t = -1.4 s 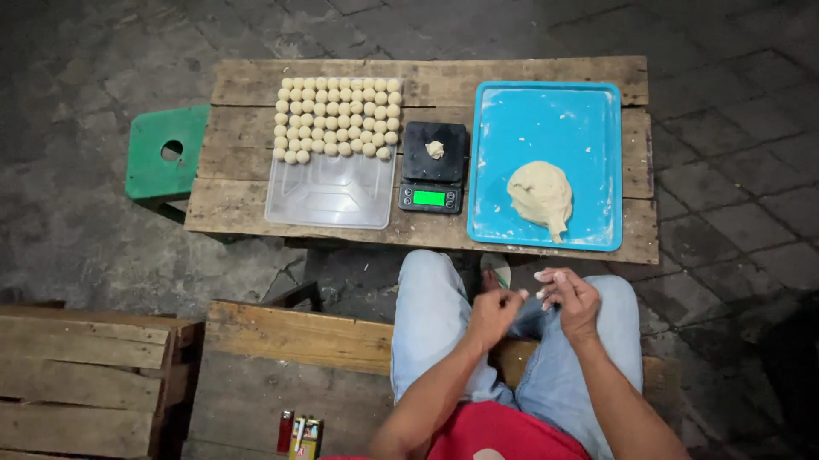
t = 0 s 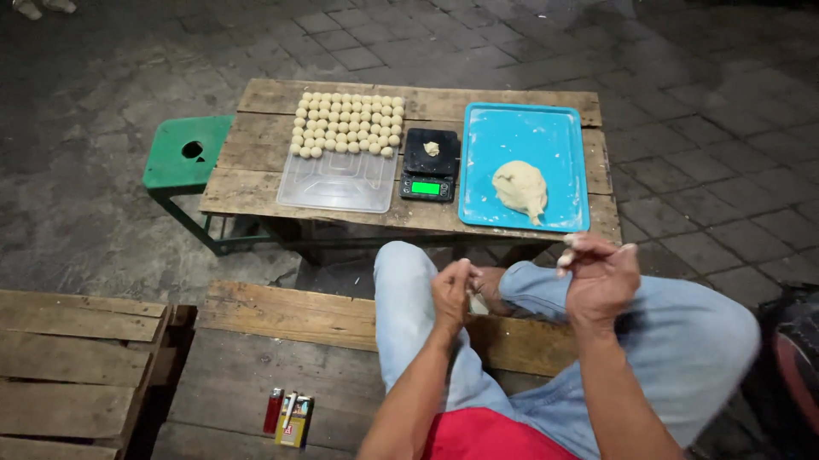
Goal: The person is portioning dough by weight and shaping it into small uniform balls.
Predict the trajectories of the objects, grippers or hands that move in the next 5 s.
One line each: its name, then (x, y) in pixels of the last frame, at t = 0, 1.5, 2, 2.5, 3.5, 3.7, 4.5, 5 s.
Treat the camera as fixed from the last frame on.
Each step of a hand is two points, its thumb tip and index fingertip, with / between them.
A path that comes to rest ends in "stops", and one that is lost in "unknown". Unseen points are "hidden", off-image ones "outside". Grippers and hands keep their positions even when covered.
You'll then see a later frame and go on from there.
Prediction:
small dough portion: (431, 148) (431, 148) (437, 141) (501, 180) (507, 180) (514, 180) (492, 188) hidden
left hand: (464, 261)/(480, 274) (449, 140)/(442, 136) (440, 142)/(433, 136) (506, 172)/(499, 168) (505, 173)/(501, 175) (507, 171)/(507, 172) (498, 166)/(510, 158) (469, 173)/(495, 158)
right hand: (632, 246)/(575, 246) (607, 176)/(577, 186) (537, 159)/(525, 165) (515, 179)/(514, 169) (518, 182)/(521, 169) (523, 178)/(533, 168) (487, 171)/(494, 159) (482, 165)/(485, 136)

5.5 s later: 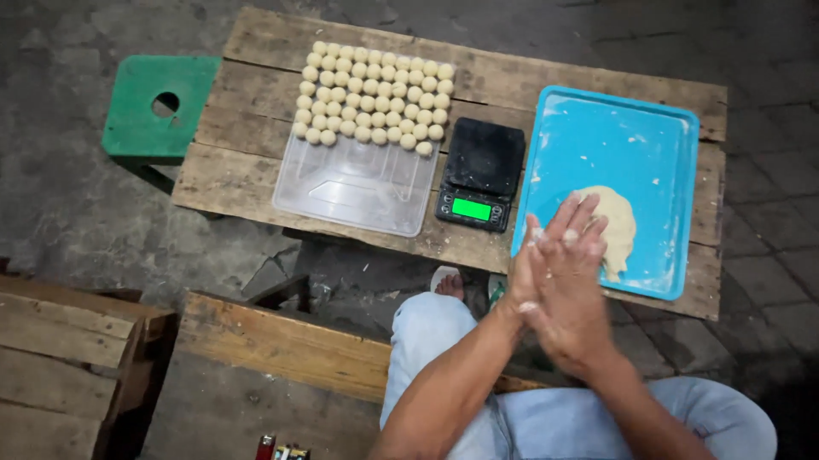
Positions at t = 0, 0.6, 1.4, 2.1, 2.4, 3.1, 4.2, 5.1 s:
small dough portion: hidden hidden hidden hidden (595, 280) (472, 200) (366, 136) (366, 136)
left hand: (539, 222)/(591, 205) (569, 234)/(606, 226) (554, 239)/(596, 214) (570, 218)/(605, 215) (587, 252)/(609, 260) (485, 204)/(478, 194) (417, 175)/(408, 156) (586, 288)/(605, 275)
right hand: (546, 274)/(550, 238) (568, 257)/(581, 204) (548, 285)/(557, 230) (557, 277)/(564, 228) (636, 240)/(669, 195) (703, 275)/(701, 251) (673, 263)/(674, 258) (619, 266)/(630, 256)

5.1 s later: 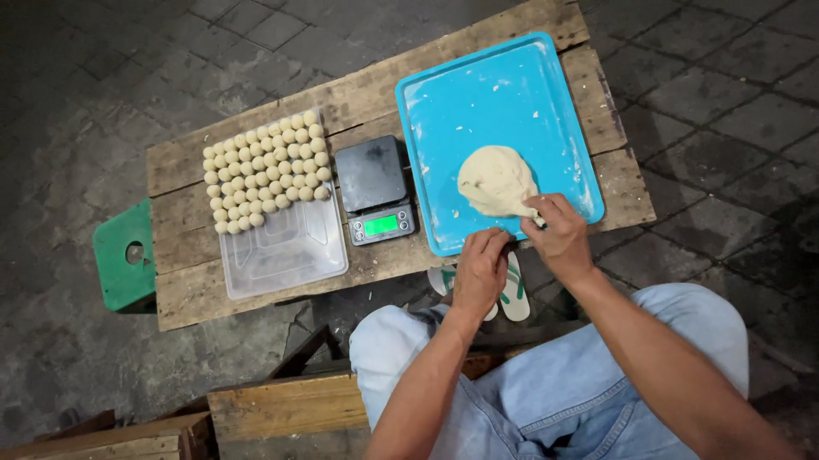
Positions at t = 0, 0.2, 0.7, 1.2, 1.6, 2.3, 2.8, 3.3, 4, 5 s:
small dough portion: hidden hidden hidden (528, 201) (503, 219) (501, 229) (496, 222) (490, 219) (492, 229) (499, 228)
left hand: (502, 254)/(509, 236) (504, 250)/(512, 237) (501, 244)/(515, 235) (512, 243)/(499, 222) (509, 239)/(486, 213) (500, 235)/(493, 215) (495, 229)/(491, 220) (498, 227)/(488, 215) (491, 231)/(492, 226) (499, 235)/(487, 220)
right hand: (527, 218)/(527, 207) (526, 217)/(531, 203) (532, 218)/(538, 199) (560, 208)/(546, 187) (566, 220)/(533, 187) (516, 230)/(510, 217) (515, 242)/(503, 209) (515, 243)/(536, 184) (530, 229)/(513, 202) (509, 232)/(509, 213)

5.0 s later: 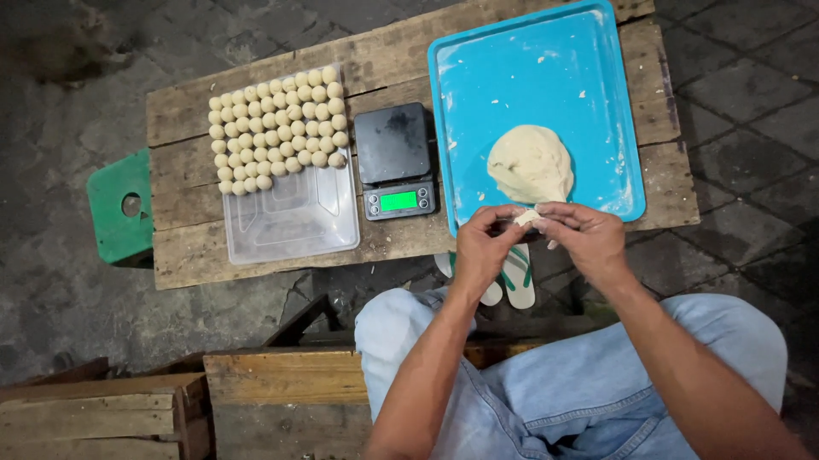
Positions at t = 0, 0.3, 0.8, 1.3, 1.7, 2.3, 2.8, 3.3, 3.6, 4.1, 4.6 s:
small dough portion: (527, 218) (532, 220) (535, 217) (532, 219) (516, 210) (386, 148) (382, 140) stops
left hand: (530, 227)/(518, 209) (535, 230)/(525, 209) (535, 228)/(526, 207) (532, 227)/(530, 211) (513, 219)/(503, 200) (381, 155)/(366, 146) (382, 153)/(365, 134) (527, 236)/(529, 228) (529, 229)/(534, 233) (530, 232)/(537, 231) (536, 228)/(529, 211)
right hand: (540, 224)/(543, 203) (547, 216)/(551, 197) (551, 221)/(552, 195) (549, 223)/(562, 188) (539, 226)/(546, 195) (551, 208)/(560, 199) (554, 207)/(559, 199) (552, 206)/(568, 192) (553, 209)/(566, 196) (560, 209)/(569, 200) (583, 201)/(572, 181)

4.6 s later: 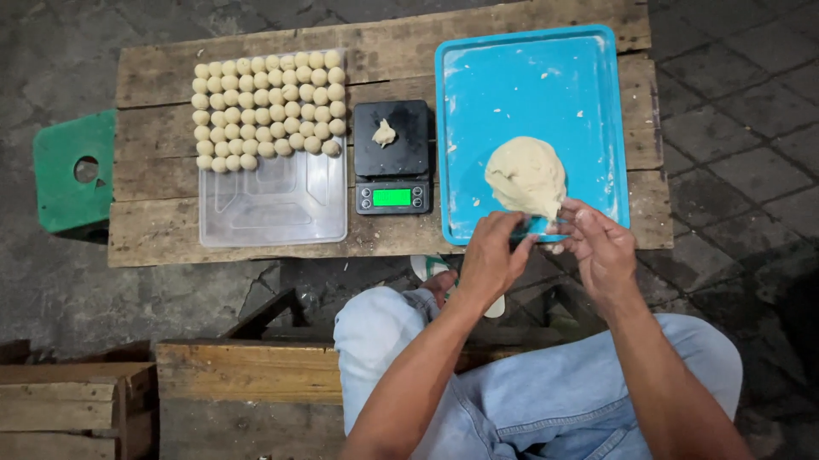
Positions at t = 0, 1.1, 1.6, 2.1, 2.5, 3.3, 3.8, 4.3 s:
tiny pinch of dough: hidden hidden hidden (532, 227) (518, 225) (501, 213) (522, 222) (522, 209)
left hand: (533, 238)/(528, 220) (387, 132)/(379, 127) (396, 159)/(382, 131) (525, 233)/(519, 220) (521, 231)/(514, 219) (504, 215)/(498, 208) (521, 224)/(519, 217) (520, 221)/(513, 207)
right hand: (581, 216)/(571, 196) (557, 220)/(574, 191) (560, 215)/(573, 190) (545, 228)/(548, 201) (539, 235)/(542, 201) (556, 218)/(572, 200) (558, 216)/(563, 206) (531, 241)/(532, 215)

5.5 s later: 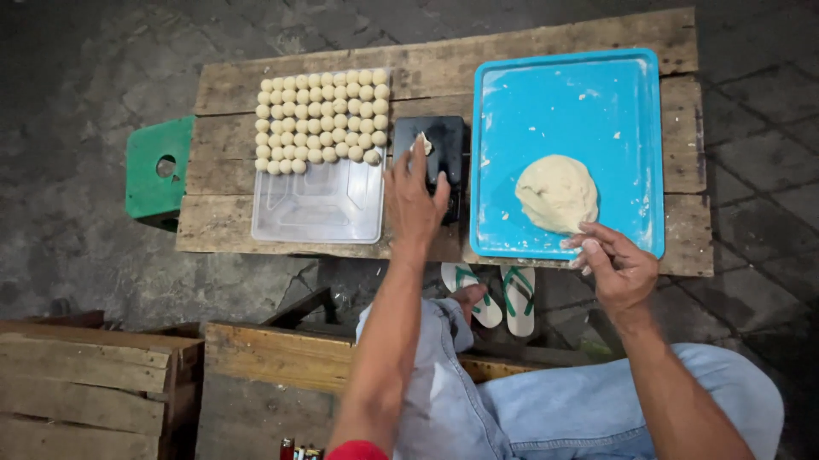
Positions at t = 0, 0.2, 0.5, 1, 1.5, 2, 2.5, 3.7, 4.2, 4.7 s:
small dough portion: (424, 144) (424, 144) (424, 144) (424, 144) (424, 144) (420, 143) (443, 140) (484, 233) stops
left hand: (440, 172)/(419, 138) (487, 242)/(472, 223) (532, 320)/(529, 311) (521, 313)/(522, 316) (539, 304)/(531, 308) (535, 300)/(528, 302) (525, 277)/(523, 276) (478, 246)/(471, 221) (488, 248)/(485, 228) (474, 239)/(479, 228)
right hand: (587, 239)/(583, 224) (599, 244)/(596, 231) (596, 285)/(599, 285) (575, 301)/(576, 305) (482, 200)/(494, 188) (409, 159)/(422, 127) (442, 139)/(446, 134) (491, 232)/(504, 220) (492, 246)/(502, 227) (486, 255)/(494, 230)

